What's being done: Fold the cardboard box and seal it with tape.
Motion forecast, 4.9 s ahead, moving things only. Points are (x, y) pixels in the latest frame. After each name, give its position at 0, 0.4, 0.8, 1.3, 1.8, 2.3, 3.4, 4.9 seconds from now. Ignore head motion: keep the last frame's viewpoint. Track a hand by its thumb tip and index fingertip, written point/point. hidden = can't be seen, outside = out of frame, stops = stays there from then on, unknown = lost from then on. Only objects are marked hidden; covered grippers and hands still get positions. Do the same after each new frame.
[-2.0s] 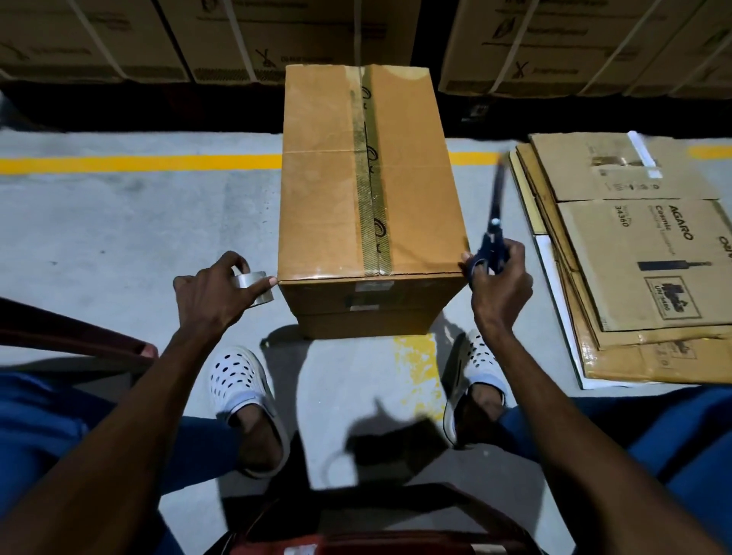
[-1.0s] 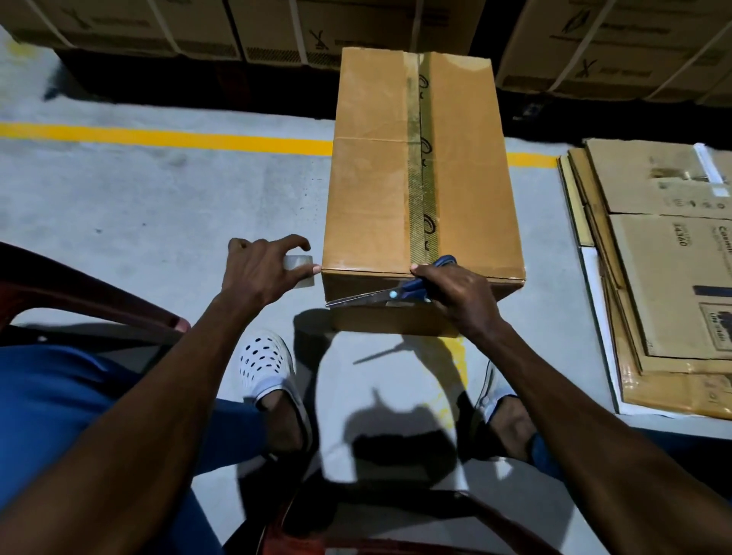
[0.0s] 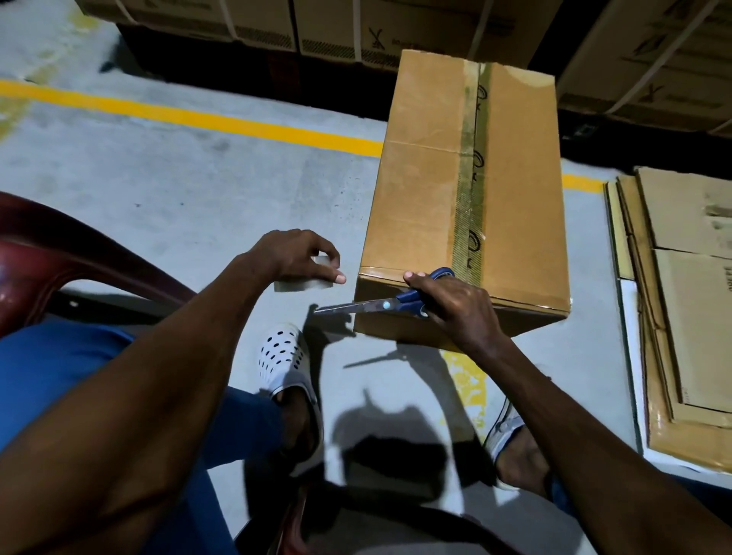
brown cardboard box: (469, 197) (469, 197) (469, 197) (469, 197) (469, 197) (469, 197) (469, 197) (429, 260)
roll of clear tape: (304, 275) (303, 280) (302, 279) (300, 283) (281, 285) (265, 245) (249, 227) (315, 282)
blue-handled scissors: (391, 303) (405, 255) (377, 359) (352, 335) (334, 341) (369, 288) (323, 307) (573, 280)
left hand: (346, 277)/(334, 270) (332, 257)/(334, 267) (332, 254)/(336, 263) (332, 258)/(334, 265) (308, 262)/(310, 260) (295, 222)/(295, 222) (286, 200)/(285, 208) (320, 301)/(320, 277)
right hand: (428, 298)/(414, 267) (391, 293)/(409, 278) (361, 354)/(353, 393) (339, 318)/(326, 362) (310, 342)/(322, 368) (408, 297)/(393, 269) (355, 290)/(348, 280) (547, 277)/(569, 305)

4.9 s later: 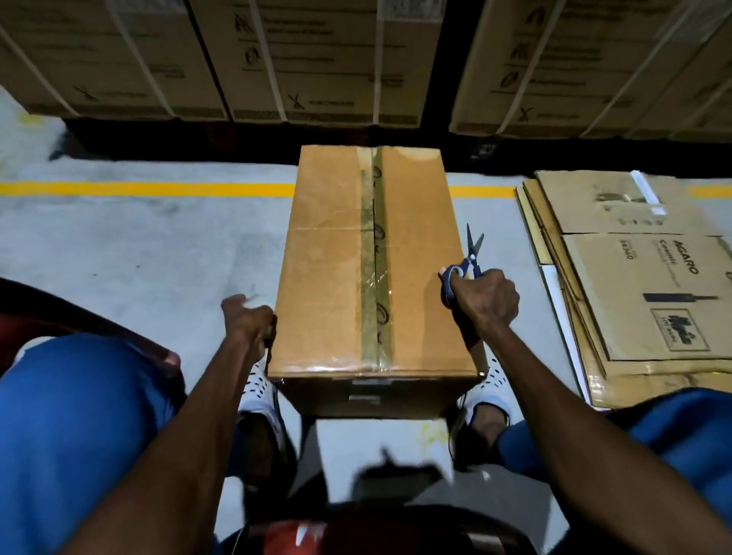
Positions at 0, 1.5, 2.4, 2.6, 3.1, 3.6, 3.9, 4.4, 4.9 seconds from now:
brown cardboard box: (374, 277) (364, 299) stops
roll of clear tape: (257, 306) (325, 210) (304, 176) (257, 169) (231, 174) (248, 183) (250, 187) (244, 187) (250, 200)
blue-handled scissors: (468, 266) (365, 148) (399, 134) (439, 136) (467, 153) (470, 160) (466, 165) (464, 164) (458, 185)
left hand: (265, 321)/(261, 300) (344, 191)/(348, 183) (317, 158)/(303, 173) (273, 135)/(243, 162) (259, 153)/(220, 170) (278, 166)/(245, 173) (279, 169)/(245, 177) (277, 171)/(238, 172) (280, 179)/(245, 189)
right hand: (446, 267)/(472, 287) (347, 194)/(365, 167) (379, 165)/(391, 151) (412, 157)/(425, 148) (448, 170)/(451, 171) (449, 179)/(457, 172) (450, 187)/(452, 181) (452, 182)/(455, 173) (442, 202)/(444, 196)

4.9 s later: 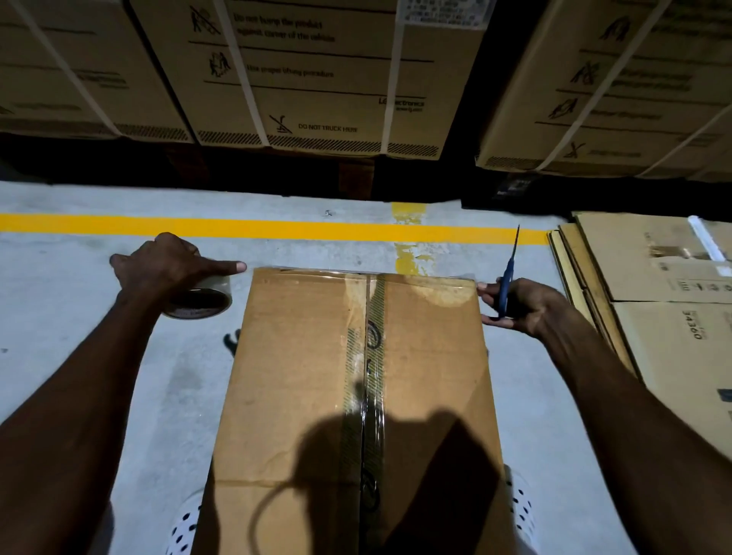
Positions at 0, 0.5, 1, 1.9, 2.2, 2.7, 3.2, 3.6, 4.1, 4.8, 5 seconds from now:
roll of clear tape: (198, 296) (213, 307) (216, 307) (219, 310) (218, 308) (223, 312) (228, 314) (206, 316) (214, 331) (187, 310) (187, 309)
blue-handled scissors: (508, 275) (538, 281) (486, 248) (405, 232) (362, 235) (316, 238) (302, 229) (268, 234) (240, 233) (221, 380) (214, 368)
left hand: (246, 261)/(191, 279) (251, 268)/(207, 290) (251, 267)/(207, 292) (252, 267)/(208, 294) (255, 268)/(209, 292) (252, 268)/(210, 295) (257, 271)/(213, 292) (232, 272)/(227, 284) (227, 297)/(233, 299) (205, 279)/(220, 282) (205, 275)/(221, 278)
right hand: (481, 294)/(486, 289) (490, 288)/(513, 285) (461, 281)/(476, 274) (392, 275)/(412, 261) (374, 272)/(379, 260) (328, 276)/(342, 261) (308, 279)/(320, 262) (279, 277)/(293, 262) (246, 284)/(259, 268) (196, 352)/(206, 414) (182, 343)/(195, 402)

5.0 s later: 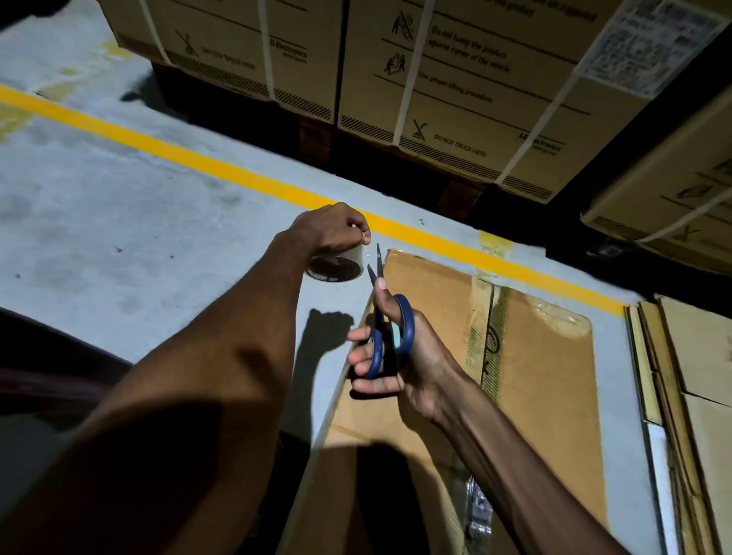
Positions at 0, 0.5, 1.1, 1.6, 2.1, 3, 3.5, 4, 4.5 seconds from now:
roll of clear tape: (334, 260) (320, 267) hidden hidden (319, 282) outside outside outside outside
blue-handled scissors: (384, 314) (375, 301) (620, 277) (636, 303) (679, 354) hidden hidden hidden hidden
left hand: (361, 236)/(371, 242) (344, 244)/(351, 249) (385, 230)/(343, 238) (389, 237)/(354, 262) (333, 237)/(319, 236) outside outside outside outside
right hand: (376, 281)/(347, 339) (351, 276)/(349, 321) (563, 299)/(588, 298) (569, 305)/(592, 324) (618, 347)/(630, 364) outside outside outside outside

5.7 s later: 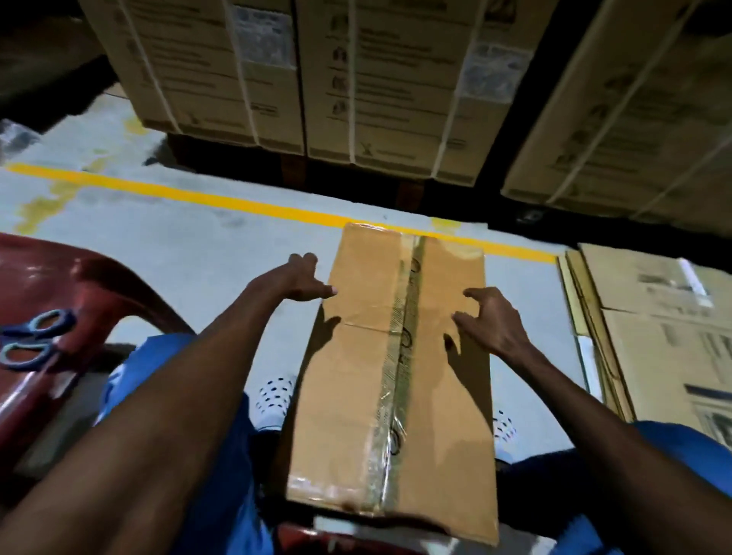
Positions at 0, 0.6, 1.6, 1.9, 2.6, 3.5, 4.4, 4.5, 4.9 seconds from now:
brown cardboard box: (398, 372) (419, 324) (448, 226) (453, 169) (443, 305) (413, 324) (420, 314) (421, 312) (425, 320)
left hand: (336, 288)/(310, 258) (360, 245)/(345, 263) (353, 196)/(346, 234) (354, 228)/(350, 239) (323, 334)/(346, 328) (329, 378)/(322, 355) (358, 369)/(343, 355) (371, 334)/(347, 327) (373, 239)/(363, 251)
right hand: (452, 315)/(466, 295) (477, 277)/(499, 274) (553, 245)/(527, 265) (535, 255)/(526, 256) (499, 340)/(515, 336) (468, 441)/(481, 395) (443, 416)/(451, 394) (440, 383)/(451, 364) (447, 270)/(467, 232)

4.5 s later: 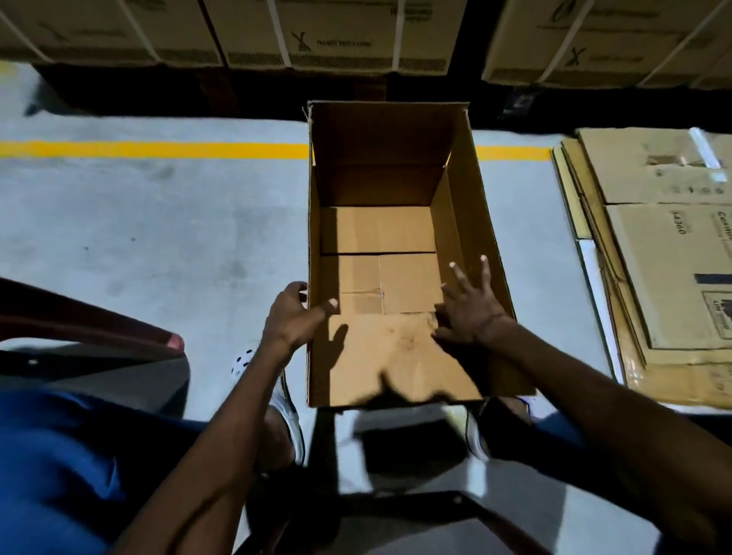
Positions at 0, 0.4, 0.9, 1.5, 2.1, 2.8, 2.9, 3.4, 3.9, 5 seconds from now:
brown cardboard box: (400, 254) (407, 264) (397, 272) (401, 280) (393, 282) (388, 285) (391, 283) (390, 280) (280, 198) (134, 165)
left hand: (340, 298)/(313, 289) (325, 170)/(316, 188) (285, 173)/(290, 205) (318, 208)/(314, 200) (366, 230)/(348, 219) (377, 297)/(358, 256) (378, 294)/(340, 253) (355, 339)/(338, 340) (231, 231)/(200, 237) (173, 154)/(175, 153)
right hand: (433, 331)/(443, 305) (426, 194)/(446, 139) (423, 127)/(436, 119) (421, 248)/(421, 210) (440, 229)/(449, 194) (399, 279)/(460, 254) (402, 279)/(460, 252) (435, 316)/(465, 327) (323, 247)/(350, 238) (244, 206)/(267, 179)

